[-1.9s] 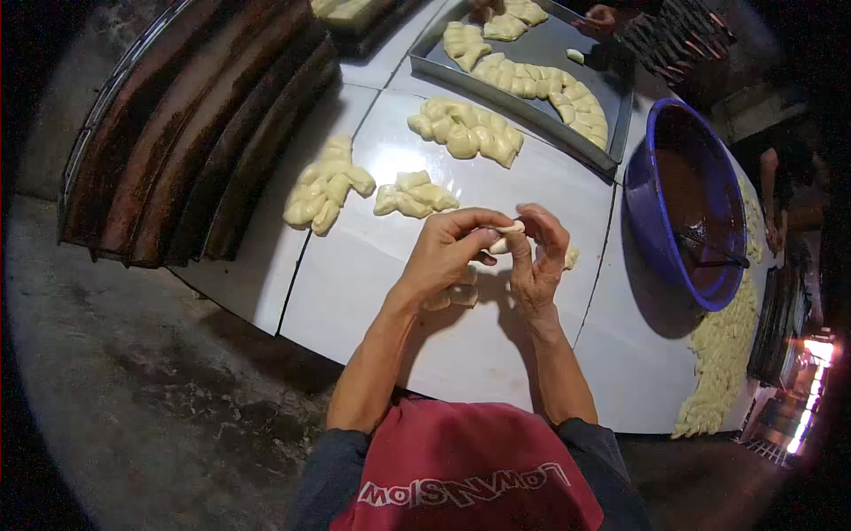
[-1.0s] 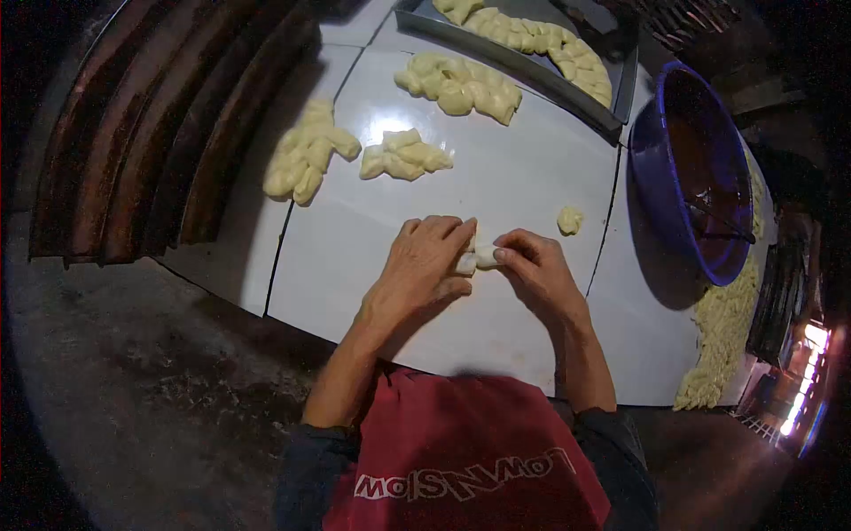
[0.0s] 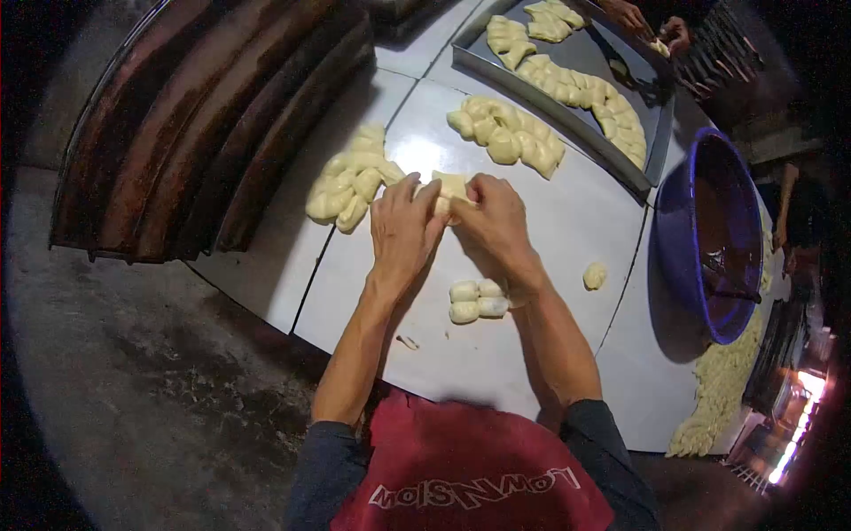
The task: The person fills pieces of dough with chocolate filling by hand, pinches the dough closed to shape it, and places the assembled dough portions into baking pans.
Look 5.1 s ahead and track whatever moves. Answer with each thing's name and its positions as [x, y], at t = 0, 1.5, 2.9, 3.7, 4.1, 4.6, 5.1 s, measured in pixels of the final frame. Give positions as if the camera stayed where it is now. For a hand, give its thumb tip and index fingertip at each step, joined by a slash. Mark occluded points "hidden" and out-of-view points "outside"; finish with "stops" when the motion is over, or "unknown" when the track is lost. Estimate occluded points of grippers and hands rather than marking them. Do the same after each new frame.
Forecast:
small filled dough piece: [451, 186] [552, 212] [697, 251] [593, 245] [516, 234] [521, 255] [534, 278]
left hand: [443, 216]/[435, 183] [487, 206]/[491, 186] [601, 287]/[593, 259] [571, 233]/[576, 231] [510, 244]/[511, 227] [518, 236]/[520, 229] [533, 272]/[541, 261]
right hand: [459, 200]/[472, 199] [562, 196]/[554, 194] [693, 247]/[690, 245] [613, 230]/[605, 217] [519, 255]/[523, 233] [517, 287]/[522, 243] [539, 253]/[548, 251]

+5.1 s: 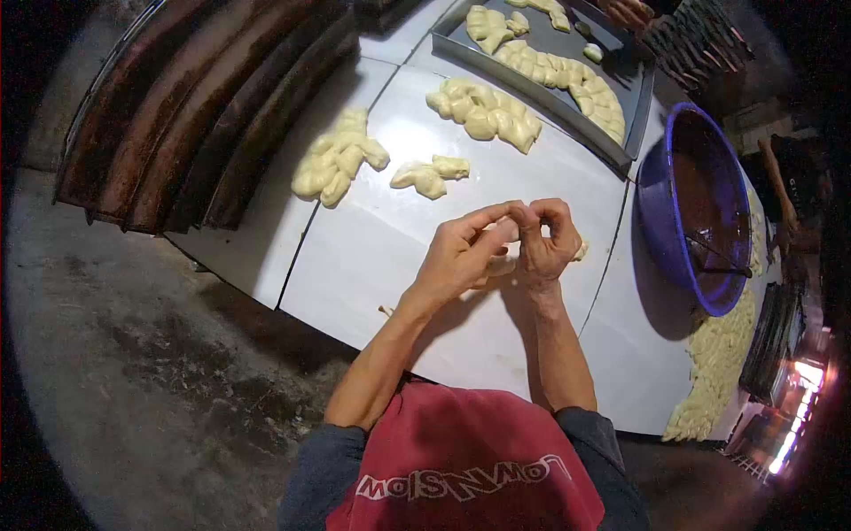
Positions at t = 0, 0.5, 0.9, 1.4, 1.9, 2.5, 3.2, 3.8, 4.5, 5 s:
small filled dough piece: [508, 232] [512, 240] [495, 255] stops
small filled dough piece: [451, 167] [451, 167] [451, 167] [451, 167] [531, 181] [531, 220] [695, 224] [694, 234] [547, 214] [524, 234]
left hand: [507, 228]/[516, 219] [496, 247]/[474, 195] [484, 285]/[484, 246] [447, 220]/[433, 182] [441, 194]/[425, 161] [521, 227]/[511, 193] [572, 268]/[574, 232] [579, 266]/[579, 247] [520, 202]/[527, 205] [527, 204]/[529, 203]
right hand: [512, 209]/[522, 207] [515, 251]/[513, 240] [499, 284]/[495, 246] [468, 185]/[464, 158] [542, 169]/[528, 170] [530, 229]/[537, 214] [708, 218]/[706, 212] [702, 207]/[697, 213] [541, 238]/[564, 195] [528, 231]/[527, 213]

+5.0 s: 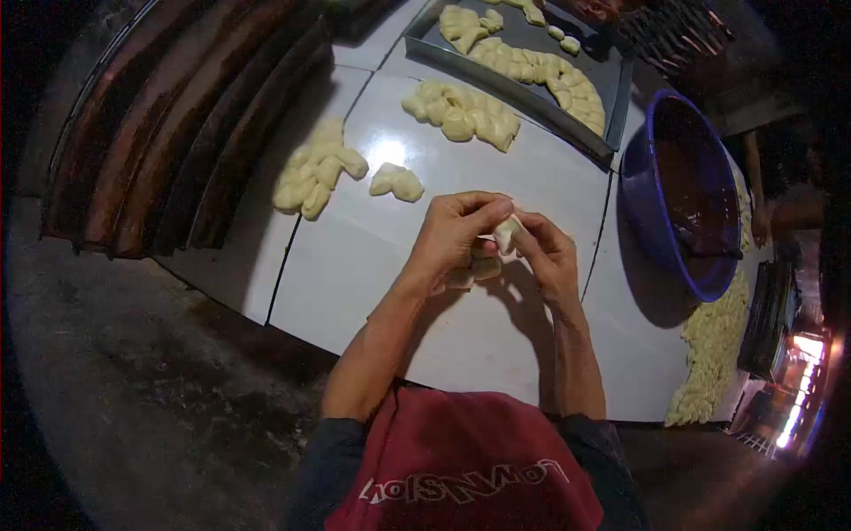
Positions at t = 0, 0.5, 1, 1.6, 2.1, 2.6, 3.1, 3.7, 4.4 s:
small filled dough piece: [507, 235] [511, 233] [511, 258] [511, 257] hidden hidden hidden hidden hidden
small filled dough piece: [408, 186] [408, 186] [408, 186] [408, 186] [402, 177] [500, 209] [564, 227] [675, 219] [671, 218]
left hand: [506, 206]/[509, 204] [501, 229]/[511, 218] [504, 246]/[504, 242] [481, 253]/[481, 238] [391, 193]/[392, 151] [465, 212]/[456, 186] [586, 231]/[572, 177] [593, 262]/[595, 232] [623, 240]/[620, 229]
right hand: [509, 233]/[507, 215] [514, 227]/[525, 217] [514, 268]/[520, 248] [524, 248]/[526, 238] [409, 185]/[408, 167] [511, 200]/[503, 190] [565, 235]/[565, 223] [678, 216]/[674, 215] [691, 196]/[685, 188]

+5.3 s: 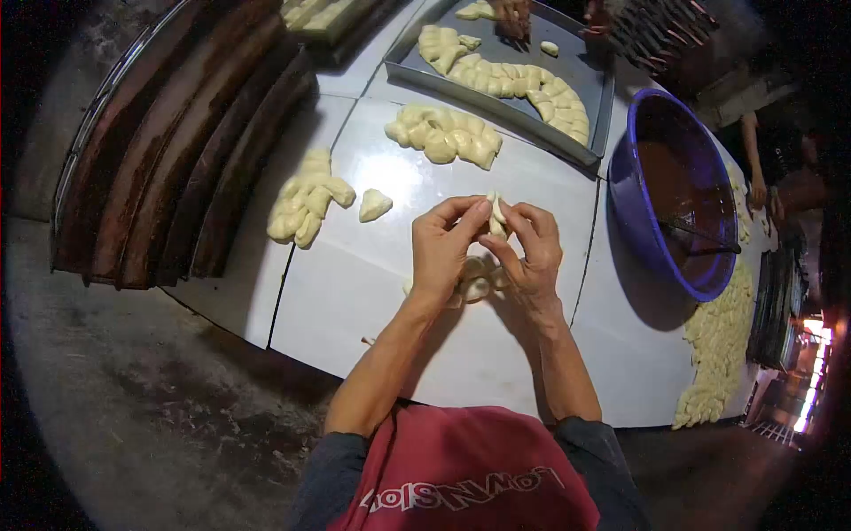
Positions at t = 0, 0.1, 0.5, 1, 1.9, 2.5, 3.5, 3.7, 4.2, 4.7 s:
small filled dough piece: [476, 288] [476, 288] [476, 288] [476, 288] [476, 288] [447, 300] hidden hidden [81, 219] [85, 204]
small filled dough piece: [473, 268] [473, 268] [473, 268] [473, 268] [473, 268] [444, 279] hidden hidden [83, 191] [89, 181]
small filled dough piece: hidden hidden [501, 277] [501, 277] [501, 277] [471, 292] hidden hidden [58, 237] [46, 224]
small filled dough piece: [496, 216] [496, 212] [488, 237] [500, 244] [497, 262] [466, 273] hidden hidden hidden [46, 206]
bunch of filled dough rolls: [452, 287] [452, 287] [452, 287] hidden hidden [423, 297] [315, 327] [81, 321] [82, 204] [79, 191]
left hand: [484, 205]/[488, 202] [488, 209]/[488, 204] [487, 211]/[492, 216] [496, 238]/[505, 230] [482, 296]/[477, 257] [432, 329]/[424, 264] [299, 362]/[288, 316] [79, 364]/[54, 312] [72, 227]/[80, 183] [72, 215]/[70, 161]
right hand: [492, 233]/[500, 210] [495, 228]/[504, 209] [495, 253]/[491, 221] [508, 232]/[515, 224] [503, 285]/[499, 255] [470, 325]/[462, 255] [328, 361]/[312, 300] [92, 365]/[68, 287] [50, 219]/[71, 192] unknown

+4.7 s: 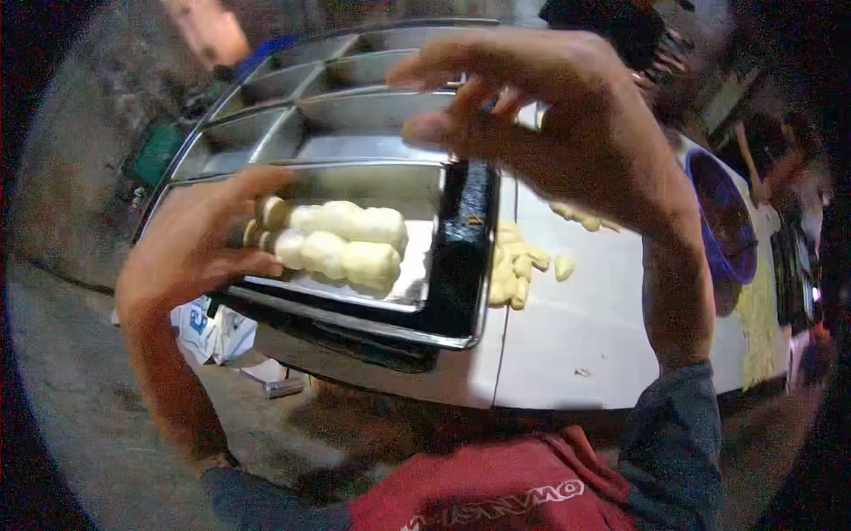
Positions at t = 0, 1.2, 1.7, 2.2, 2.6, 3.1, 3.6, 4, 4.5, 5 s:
small filled dough piece: [539, 259] [557, 270] [608, 287] [668, 304] [714, 303] [700, 266] [734, 252] [684, 290] [644, 307] [658, 305]
left hand: [273, 268]/[285, 176] [545, 265]/[546, 258] [610, 292]/[605, 290] [684, 296]/[669, 269] [724, 317]/[703, 276] [697, 307]/[690, 299] [711, 293]/[703, 290] [676, 284]/[676, 285] [650, 287]/[643, 286] [659, 299]/[655, 294]
right hand: [428, 140]/[409, 84] [556, 273]/[557, 268] [625, 282]/[612, 267] [674, 303]/[675, 296] [735, 285]/[729, 283] [706, 262]/[702, 261] [742, 237]/[736, 238] [700, 287]/[695, 279] [654, 293]/[645, 291] [666, 302]/[670, 293]

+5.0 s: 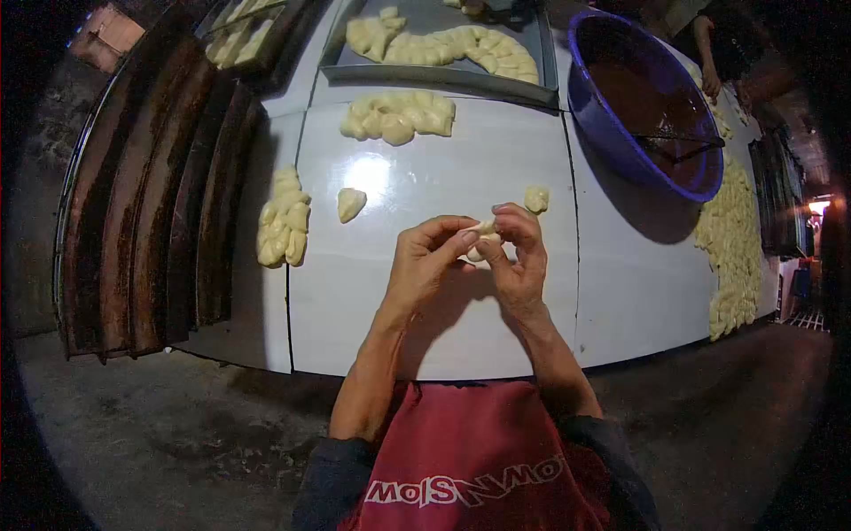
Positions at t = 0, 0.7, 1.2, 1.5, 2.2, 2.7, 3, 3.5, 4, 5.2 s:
small filled dough piece: [481, 242] [464, 263] [467, 261] [470, 260] stops
teardrop-shaped dough piece: [350, 203] [350, 203] [350, 203] [350, 203] [350, 203] [343, 201] [367, 203] [447, 225] [554, 217] [646, 140]
squarish dough lump: hidden [285, 181] [285, 181] [321, 176] [427, 168] stops
left hand: [470, 235]/[475, 225] [452, 253]/[446, 234] [361, 243]/[349, 222] [284, 203]/[248, 186] [290, 207]/[288, 195] [300, 200]/[268, 170] [356, 215]/[351, 201] [429, 218]/[426, 198] [584, 216]/[554, 161] [594, 187]/[589, 181]
right hand: [480, 241]/[491, 224] [476, 260]/[478, 250] [332, 183]/[337, 171] [275, 182]/[273, 163] [415, 164]/[412, 144] [333, 208]/[332, 199] [347, 188]/[343, 191] [454, 218]/[452, 209] [576, 196]/[568, 182] [661, 113]/[651, 115]

